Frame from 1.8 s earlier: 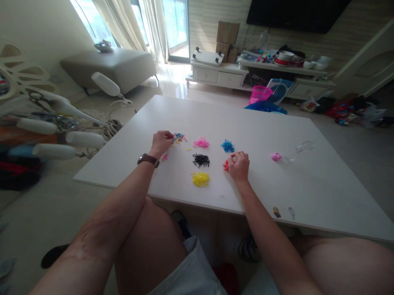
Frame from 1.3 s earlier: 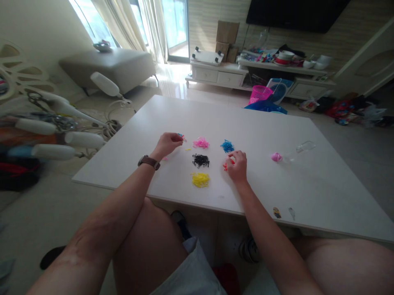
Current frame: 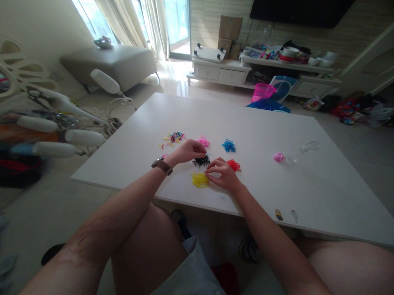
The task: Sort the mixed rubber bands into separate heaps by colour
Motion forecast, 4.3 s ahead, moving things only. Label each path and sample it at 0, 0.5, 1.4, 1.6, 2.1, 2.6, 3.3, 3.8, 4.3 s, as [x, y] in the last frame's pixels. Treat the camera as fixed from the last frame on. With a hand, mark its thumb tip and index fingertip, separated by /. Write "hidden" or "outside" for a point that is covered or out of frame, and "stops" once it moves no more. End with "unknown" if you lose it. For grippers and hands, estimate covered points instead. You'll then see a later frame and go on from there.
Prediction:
left hand: [206, 157]/[205, 155] [209, 160]/[208, 159] [206, 154]/[204, 153] [207, 155]/[206, 154] [210, 159]/[209, 158] [198, 146]/[197, 146] [169, 144]/[169, 142] stops
right hand: [206, 174]/[205, 175] [212, 165]/[208, 162] [228, 157]/[226, 156] [219, 161]/[216, 159] [212, 167]/[206, 162] [238, 154]/[235, 161] stops

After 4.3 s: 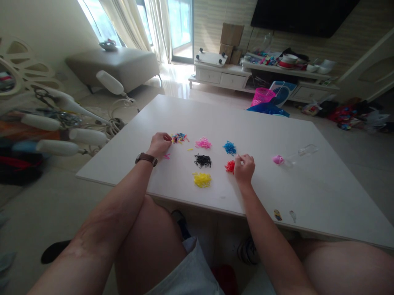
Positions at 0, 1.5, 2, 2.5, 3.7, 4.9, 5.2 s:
yellow rubber band: hidden hidden hidden hidden [215, 161] [207, 176] hidden
left hand: [171, 144]/[172, 141] [169, 146]/[171, 142] [168, 147]/[168, 144] [171, 145]/[173, 142] [215, 163]/[219, 157] [204, 160]/[209, 155] [204, 162]/[210, 156]
right hand: [239, 155]/[236, 163] [237, 156]/[236, 163] [237, 156]/[236, 164] [237, 156]/[236, 164] [216, 164]/[214, 159] [208, 176]/[207, 178] [211, 170]/[211, 169]

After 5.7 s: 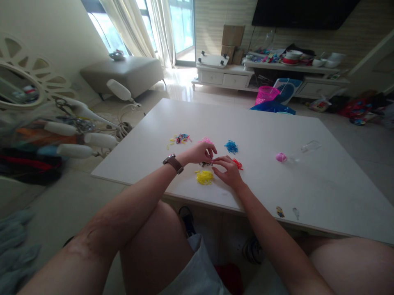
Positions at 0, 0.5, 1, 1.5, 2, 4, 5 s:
pink rubber band: [211, 161] [213, 157] [203, 142] hidden hidden hidden hidden
left hand: [211, 161]/[215, 155] [209, 159]/[212, 158] [203, 145]/[204, 142] [222, 149]/[220, 143] [231, 155]/[228, 150] [177, 141]/[176, 138] unknown
right hand: [213, 167]/[211, 164] [215, 165]/[213, 160] [218, 164]/[215, 161] [224, 158]/[221, 157] [229, 155]/[228, 156] [244, 158]/[244, 163] [243, 159]/[243, 164]

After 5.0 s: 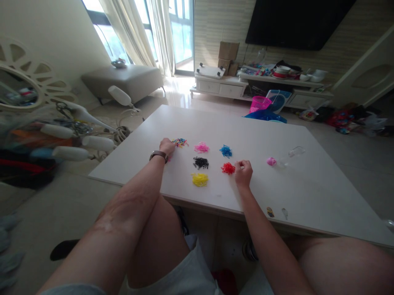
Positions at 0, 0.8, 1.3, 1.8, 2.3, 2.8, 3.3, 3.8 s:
yellow rubber band: hidden hidden hidden [217, 157] [220, 162] [219, 166] [204, 178] hidden
right hand: [237, 162]/[237, 167] [237, 162]/[237, 167] [236, 162]/[236, 167] [225, 164]/[224, 164] [222, 165]/[220, 163] [221, 167]/[220, 169] [207, 178]/[205, 179] [218, 167]/[216, 162]

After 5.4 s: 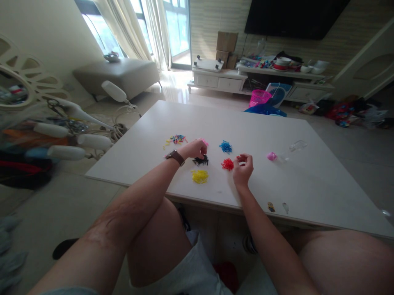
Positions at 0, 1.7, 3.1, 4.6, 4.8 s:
left hand: [202, 158]/[204, 156] [168, 151]/[169, 145] [175, 144]/[174, 142] [216, 159]/[216, 160] [215, 159]/[216, 159]
right hand: [237, 158]/[239, 157] [236, 161]/[235, 161] [235, 162]/[235, 161] [220, 161]/[218, 160] [220, 161]/[218, 161]

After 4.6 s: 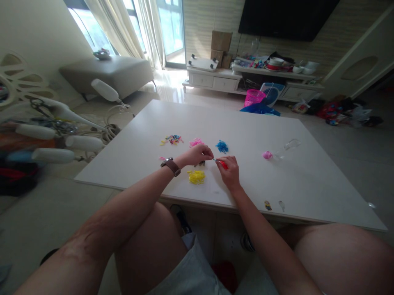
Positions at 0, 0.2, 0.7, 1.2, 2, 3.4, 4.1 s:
pink rubber band: [214, 159] [214, 159] [215, 159] [215, 159] [227, 154] [218, 149] hidden
black rubber band: hidden hidden hidden hidden hidden [218, 147] [201, 160]
left hand: [213, 159]/[213, 160] [212, 159]/[213, 159] [212, 160]/[212, 160] [211, 159]/[211, 159] [210, 155]/[208, 152] [223, 151]/[217, 149] [197, 148]/[192, 146]
right hand: [217, 161]/[215, 160] [217, 161]/[215, 161] [217, 161]/[217, 162] [217, 161]/[217, 163] [227, 152]/[226, 154] [219, 150]/[219, 148] [204, 161]/[202, 162]

